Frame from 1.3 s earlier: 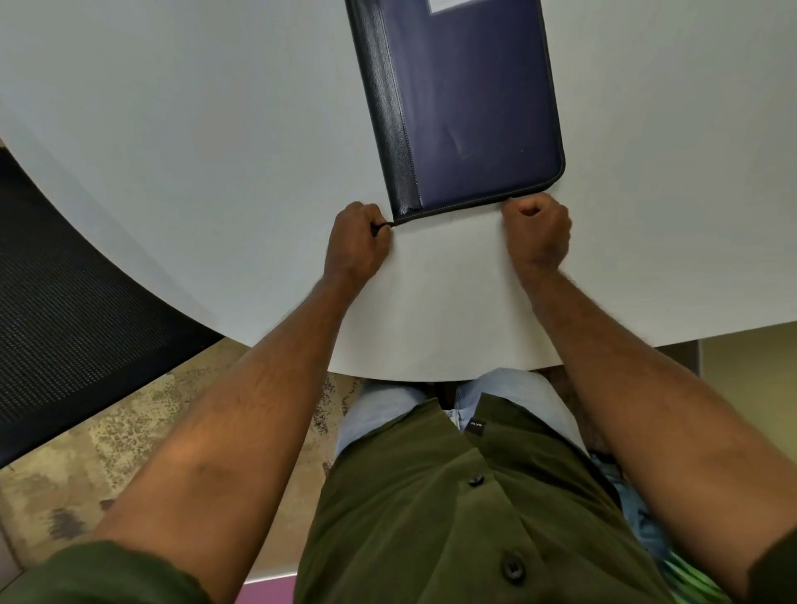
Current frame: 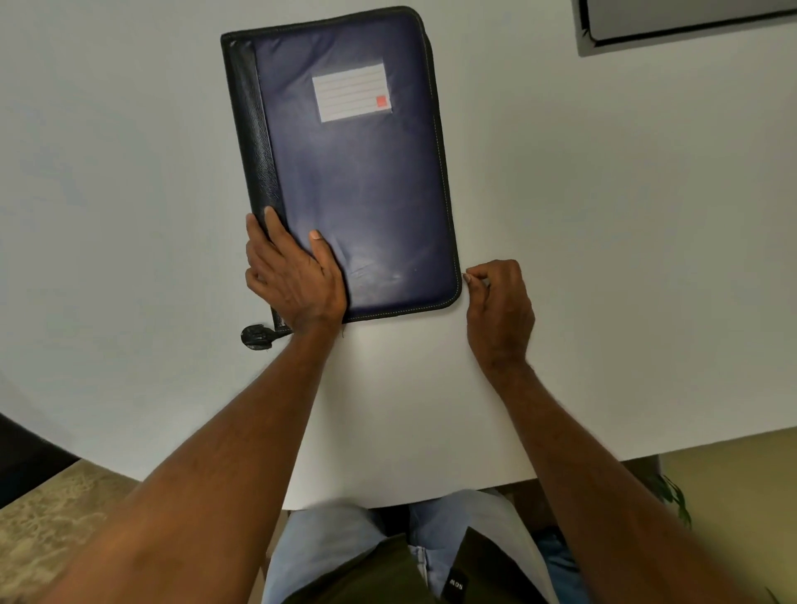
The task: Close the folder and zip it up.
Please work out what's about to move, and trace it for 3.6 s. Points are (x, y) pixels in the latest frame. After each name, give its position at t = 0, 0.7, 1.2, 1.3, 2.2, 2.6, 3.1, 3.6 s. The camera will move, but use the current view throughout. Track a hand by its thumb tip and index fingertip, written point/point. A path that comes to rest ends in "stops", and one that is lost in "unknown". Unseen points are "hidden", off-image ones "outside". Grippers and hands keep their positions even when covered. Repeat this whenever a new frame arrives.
left hand: (308, 234)/(267, 217) (308, 236)/(267, 219) (310, 233)/(267, 216) (306, 224)/(261, 206) (300, 119)/(245, 102) (303, 117)/(245, 102) (307, 120)/(250, 102) (309, 120)/(255, 105)
right hand: (479, 274)/(478, 276) (459, 143)/(462, 146) (444, 53)/(444, 55) (442, 54)/(441, 56) (415, 2)/(406, 6) outside/(345, 3) (243, 11)/(240, 18) (242, 7)/(235, 9)

